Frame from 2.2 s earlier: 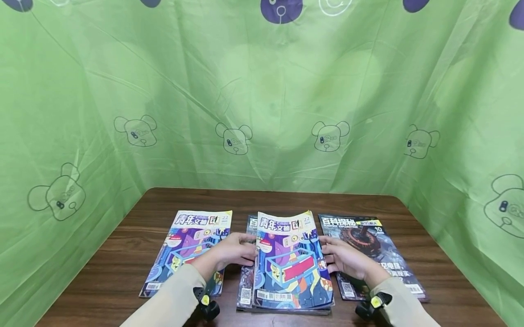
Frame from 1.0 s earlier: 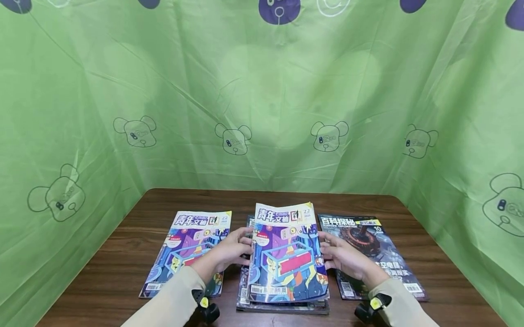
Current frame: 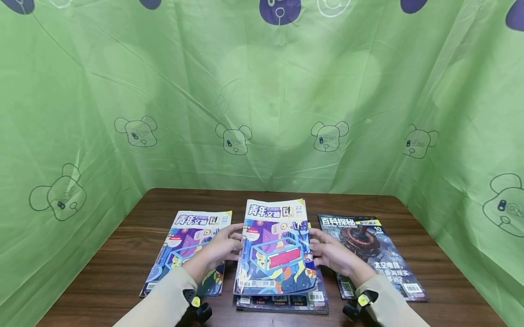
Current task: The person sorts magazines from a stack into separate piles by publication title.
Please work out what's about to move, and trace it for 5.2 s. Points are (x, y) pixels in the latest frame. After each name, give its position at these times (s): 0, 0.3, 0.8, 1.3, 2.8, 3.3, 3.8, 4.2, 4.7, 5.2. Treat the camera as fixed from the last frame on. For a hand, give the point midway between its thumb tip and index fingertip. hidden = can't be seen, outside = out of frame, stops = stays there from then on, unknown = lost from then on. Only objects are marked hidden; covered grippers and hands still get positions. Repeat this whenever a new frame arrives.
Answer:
colorful purple illustrated magazine: (276, 244) (269, 244) (256, 243) (242, 244) (205, 247) (196, 245) (192, 249) stops
left hand: (242, 237) (236, 237) (222, 237) (208, 238) (173, 236) (164, 235) (162, 237) (162, 240) stops
right hand: (307, 239) (301, 238) (286, 238) (273, 239) (234, 236) (226, 236) (222, 239) stops

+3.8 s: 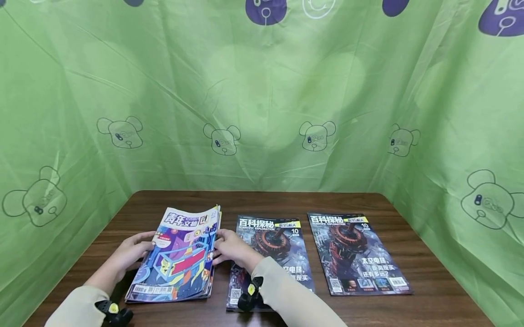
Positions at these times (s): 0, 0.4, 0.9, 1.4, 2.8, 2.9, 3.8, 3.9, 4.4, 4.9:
left hand: (149, 240) (149, 243) (148, 245) (147, 246) (164, 238) (166, 239) (191, 239) (193, 240) (205, 240) (216, 241)
right hand: (212, 240) (212, 242) (213, 242) (213, 243) (220, 242) (222, 241) (241, 237) (244, 236) (262, 233) (280, 231)

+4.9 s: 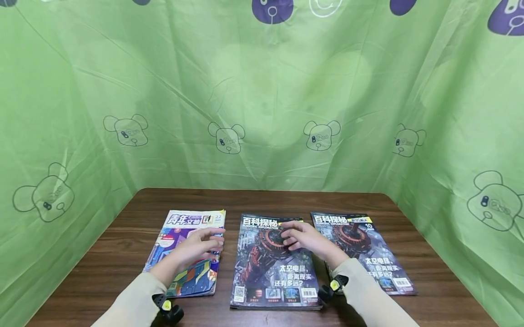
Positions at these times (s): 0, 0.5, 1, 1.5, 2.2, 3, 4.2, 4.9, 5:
dark science magazine with red machine cover: (274, 258) (274, 258) (274, 258) (274, 258) (276, 259) (278, 257) (279, 255) (283, 253) (284, 253)
left hand: (220, 239) (226, 242) (232, 246) (233, 247) (236, 253) (238, 254) (239, 251) (243, 249) (244, 248)
right hand: (283, 230) (295, 233) (305, 236) (310, 241) (309, 245) (310, 241) (312, 240) (317, 238) (318, 237)

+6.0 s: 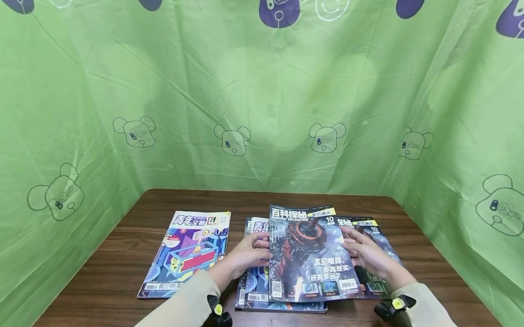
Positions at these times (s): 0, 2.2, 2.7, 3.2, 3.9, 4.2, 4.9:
dark science magazine with red machine cover: (309, 250) (365, 249) (365, 253) stops
left hand: (270, 247) (328, 246) (333, 249) (333, 248) (330, 247) (323, 245) (301, 243)

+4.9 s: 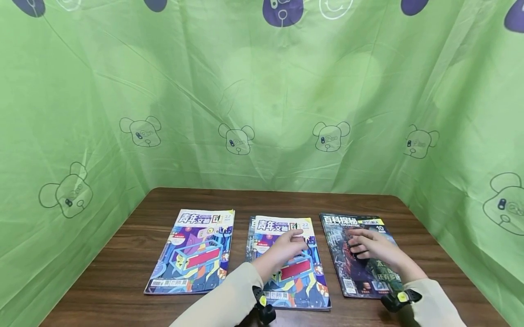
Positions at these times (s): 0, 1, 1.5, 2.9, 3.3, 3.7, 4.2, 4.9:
left hand: (305, 241) (272, 243) (259, 242) (251, 244) (251, 244) (252, 245) (254, 247) (256, 247)
right hand: (352, 236) (325, 241) (323, 242) (321, 249) (320, 249) (320, 249) stops

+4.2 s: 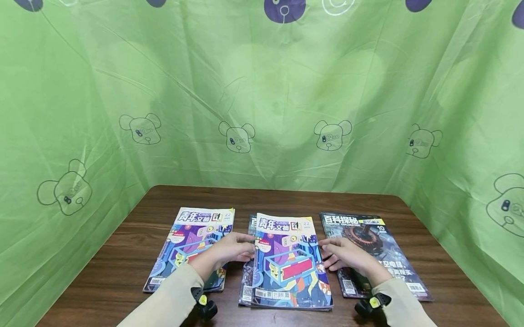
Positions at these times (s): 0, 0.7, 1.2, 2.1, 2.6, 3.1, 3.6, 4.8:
colorful purple illustrated magazine: (289, 258) (290, 257) (290, 257) (292, 255) (291, 252) (289, 249) (281, 248) (248, 244)
left hand: (254, 246) (256, 246) (256, 246) (258, 248) (257, 246) (253, 244) (247, 242) (214, 238)
right hand: (321, 248) (321, 245) (321, 244) (320, 244) (321, 243) (320, 242) (313, 241) (279, 234)

